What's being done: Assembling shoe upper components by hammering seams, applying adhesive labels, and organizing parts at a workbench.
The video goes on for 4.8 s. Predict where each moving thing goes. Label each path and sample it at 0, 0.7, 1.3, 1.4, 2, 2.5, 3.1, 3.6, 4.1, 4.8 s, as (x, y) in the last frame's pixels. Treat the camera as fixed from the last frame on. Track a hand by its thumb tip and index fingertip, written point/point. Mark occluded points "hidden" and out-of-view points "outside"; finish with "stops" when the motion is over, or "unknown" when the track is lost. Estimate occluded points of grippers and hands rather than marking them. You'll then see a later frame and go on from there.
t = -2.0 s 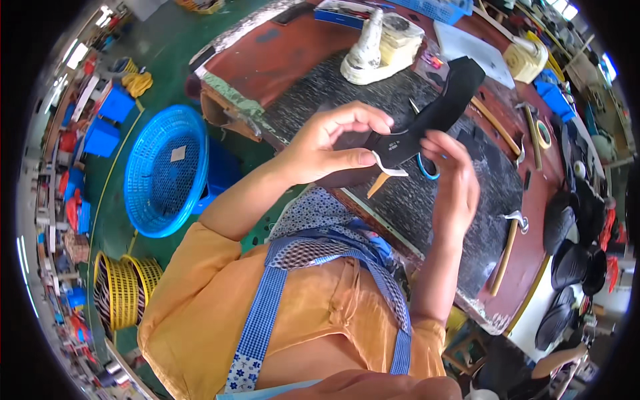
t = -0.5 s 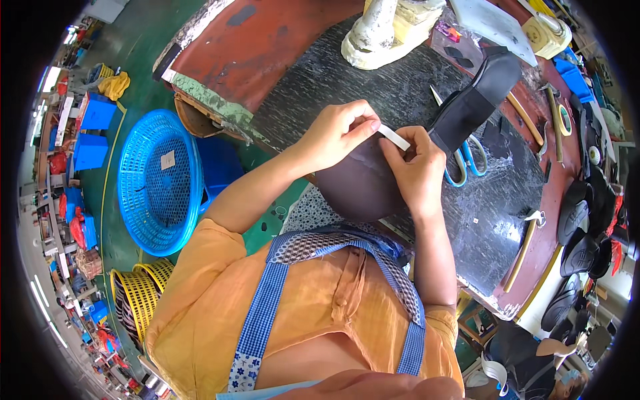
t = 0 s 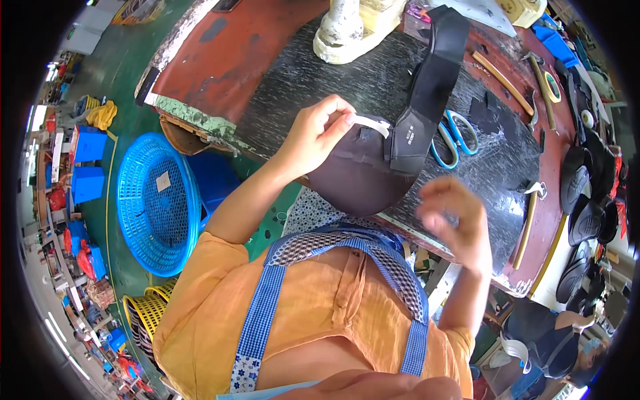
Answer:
black leather shoe upper: (400, 155) (393, 168) (407, 162) (404, 162) (365, 179) (356, 164) (384, 148) (389, 156) (377, 169) (372, 214)
white tape strip: (371, 123) (378, 134) (368, 155) (365, 155) hidden hidden hidden hidden hidden hidden
left hand: (352, 119)/(351, 120) (361, 129)/(364, 131) (359, 143)/(377, 119) (357, 143)/(377, 118) (339, 167)/(352, 150) (334, 161)/(344, 148) (327, 176)/(337, 155) (331, 186)/(340, 165) (317, 194)/(325, 175) (364, 211)/(373, 192)
right hand: (418, 222)/(426, 205) (399, 140)/(404, 137) (361, 211)/(360, 176) (355, 213)/(356, 177) (381, 172)/(372, 154) (373, 166)/(365, 151) (349, 191)/(350, 155) (348, 210)/(353, 159) (333, 219)/(341, 170) (358, 235)/(384, 193)

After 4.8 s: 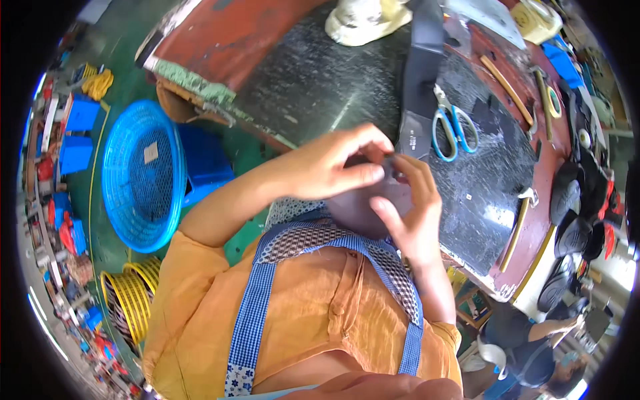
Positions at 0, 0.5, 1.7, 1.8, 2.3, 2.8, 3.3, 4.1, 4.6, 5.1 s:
black leather shoe upper: (385, 180) (466, 230) (475, 235) (476, 238) (472, 235) (473, 235) (490, 242) (482, 237) (472, 230) (464, 228)
left hand: (378, 174)/(386, 156) (499, 220)/(500, 214) (496, 226)/(494, 221) (499, 228)/(496, 223) (491, 227)/(491, 220) (493, 225)/(495, 219) (505, 233)/(510, 230) (500, 228)/(500, 219) (504, 216)/(494, 212) (477, 214)/(495, 202)
right hand: (368, 202)/(399, 159) (530, 242)/(515, 222) (497, 241)/(499, 227) (499, 239)/(498, 226) (498, 235)/(497, 228) (498, 235)/(497, 227) (505, 237)/(504, 228) (499, 237)/(498, 227) (493, 229)/(492, 227) (486, 216)/(484, 214)

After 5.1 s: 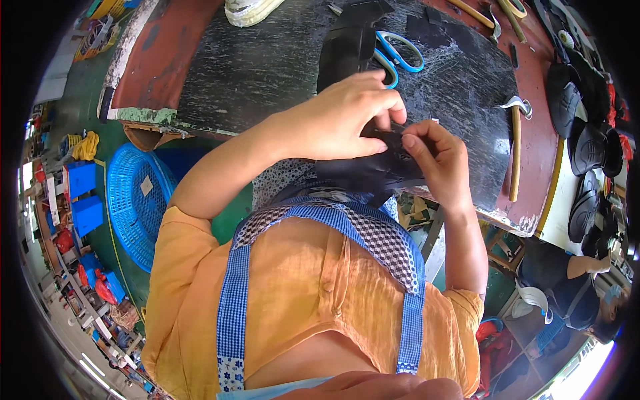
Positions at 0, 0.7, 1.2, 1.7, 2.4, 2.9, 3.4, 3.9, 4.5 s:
black leather shoe upper: (368, 165) (366, 155) (371, 145) (366, 151) (220, 167) (223, 157) (243, 127) (248, 112) (254, 101)
left hand: (378, 143)/(399, 119) (371, 129)/(365, 120) (374, 110)/(365, 111) (391, 119)/(377, 120) (218, 180)/(240, 122) (220, 168)/(210, 140) (219, 115)/(223, 108) (223, 74)/(225, 72) (240, 97)/(234, 48)
right hand: (401, 142)/(402, 141) (415, 145)/(413, 134) (421, 149)/(417, 126) (405, 139)/(407, 132) (223, 189)/(223, 150) (231, 138)/(207, 111) (264, 142)/(267, 99) (250, 104)/(250, 74) (258, 58)/(262, 42)

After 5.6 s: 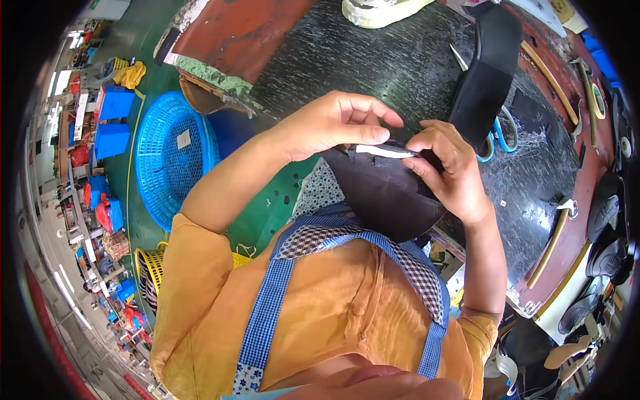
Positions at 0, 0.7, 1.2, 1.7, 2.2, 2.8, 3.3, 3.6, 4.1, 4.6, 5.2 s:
black leather shoe upper: (395, 180) (394, 181) (388, 198) (387, 198) (387, 196) (388, 201) (365, 165) (367, 165) (370, 163) (376, 165) (375, 168)
white tape strip: (383, 152) (397, 129) (398, 147) (403, 153) (393, 151) (395, 148) (358, 131) (366, 135) (361, 128) (371, 132) (369, 137)
left hand: (388, 137)/(399, 128) (383, 155)/(375, 133) (383, 185)/(376, 166) (382, 180)/(387, 160) (378, 179)/(380, 156) (379, 177)/(384, 156) (333, 140)/(361, 118) (350, 139)/(360, 129) (364, 127)/(372, 117) (370, 124)/(373, 118) (370, 127)/(372, 122)
right hand: (409, 162)/(417, 148) (424, 152)/(430, 125) (408, 136)/(410, 136) (416, 142)/(417, 137) (406, 160)/(400, 144) (411, 150)/(409, 147) (386, 167)/(386, 161) (384, 174)/(381, 167) (387, 172)/(387, 165) (392, 173)/(393, 166) (394, 178)/(394, 170)

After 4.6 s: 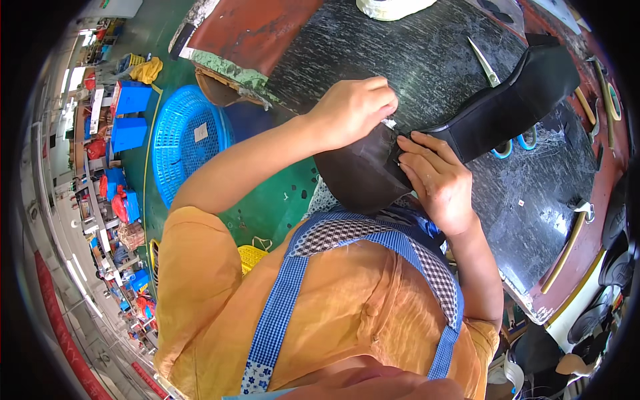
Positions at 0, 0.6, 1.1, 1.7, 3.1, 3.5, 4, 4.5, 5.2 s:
black leather shoe upper: (392, 155) (391, 159) (397, 158) hidden (374, 159) (367, 165) (367, 151) (357, 160) (341, 134)
white tape strip: (388, 122) (386, 127) (393, 123) (369, 117) hidden hidden hidden hidden hidden
left hand: (387, 113)/(389, 108) (386, 116)/(389, 111) (394, 110)/(392, 107) (355, 103)/(363, 95) (361, 131)/(354, 124) (353, 135)/(353, 128) (369, 131)/(368, 123) (372, 119)/(364, 111) (316, 199)/(320, 123)

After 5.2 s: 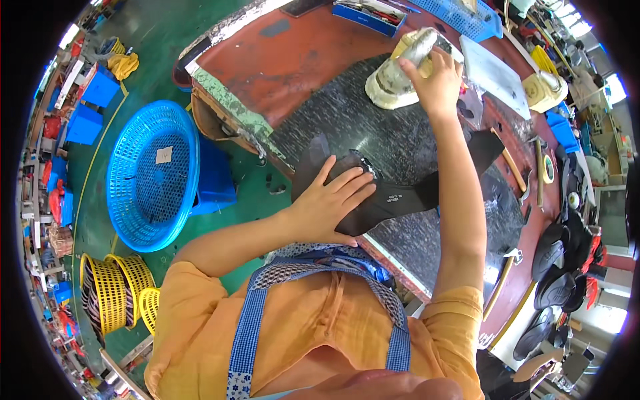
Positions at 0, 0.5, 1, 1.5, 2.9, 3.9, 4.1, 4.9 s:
black leather shoe upper: (385, 198) (375, 181) (366, 181) (364, 178) (360, 183) (362, 186) (362, 188) (354, 188)
white cone-shaped glue pot lid: (404, 63) (395, 54) (433, 22) (418, 36) stops
yellow glue brush: hidden hidden (389, 59) (385, 62) (406, 109) (421, 107) (400, 112) (379, 165)
left hand: (353, 242)/(373, 187) (347, 215)/(365, 169) (342, 214)/(355, 169) (340, 212)/(356, 164) (338, 206)/(352, 181) (335, 211)/(353, 183) (337, 211)/(355, 185) (336, 209)/(349, 186)
right hand: (403, 60)/(433, 52) (394, 45)/(422, 48) (434, 10)/(459, 22) (385, 50)/(399, 53) (389, 105)/(395, 99) (421, 100)/(419, 105) (395, 108)/(397, 108) (360, 174)/(369, 161)

